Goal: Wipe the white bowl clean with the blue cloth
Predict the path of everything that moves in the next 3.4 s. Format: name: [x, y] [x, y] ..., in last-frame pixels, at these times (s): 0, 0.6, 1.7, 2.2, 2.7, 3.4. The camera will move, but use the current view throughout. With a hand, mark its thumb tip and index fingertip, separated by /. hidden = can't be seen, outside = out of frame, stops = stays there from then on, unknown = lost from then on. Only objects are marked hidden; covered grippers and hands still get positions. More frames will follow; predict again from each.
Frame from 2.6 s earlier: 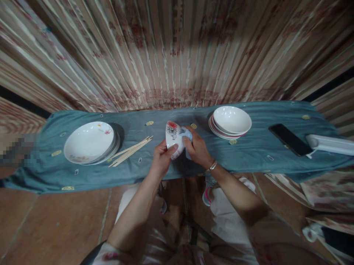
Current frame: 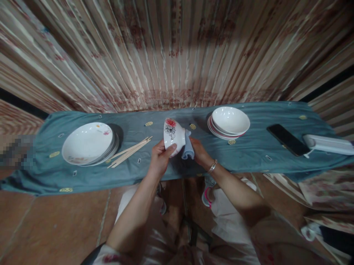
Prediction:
white bowl with red flower pattern: [174, 136] [171, 136] [192, 143] [192, 138] [186, 132] [192, 135]
light blue cloth: [188, 146] [182, 142] [202, 140] [198, 149] [194, 159] [214, 158]
left hand: [179, 145]/[178, 139] [179, 144]/[176, 139] [194, 157]/[194, 149] [197, 151]/[197, 143] [194, 149]/[199, 140] [190, 156]/[204, 147]
right hand: [187, 135]/[184, 145] [184, 146]/[180, 132] [195, 127]/[192, 135] unknown

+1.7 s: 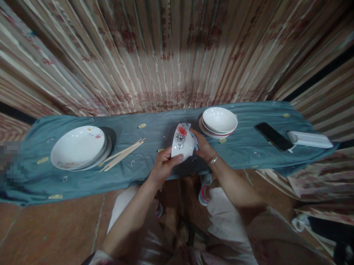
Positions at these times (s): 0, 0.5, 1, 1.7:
white bowl with red flower pattern: [183, 143] [183, 138] [177, 132] [183, 135]
light blue cloth: [194, 140] [190, 149] [187, 158] [205, 157]
left hand: [185, 156]/[186, 149] [187, 150]/[188, 143] [185, 148]/[190, 140] [183, 156]/[196, 146]

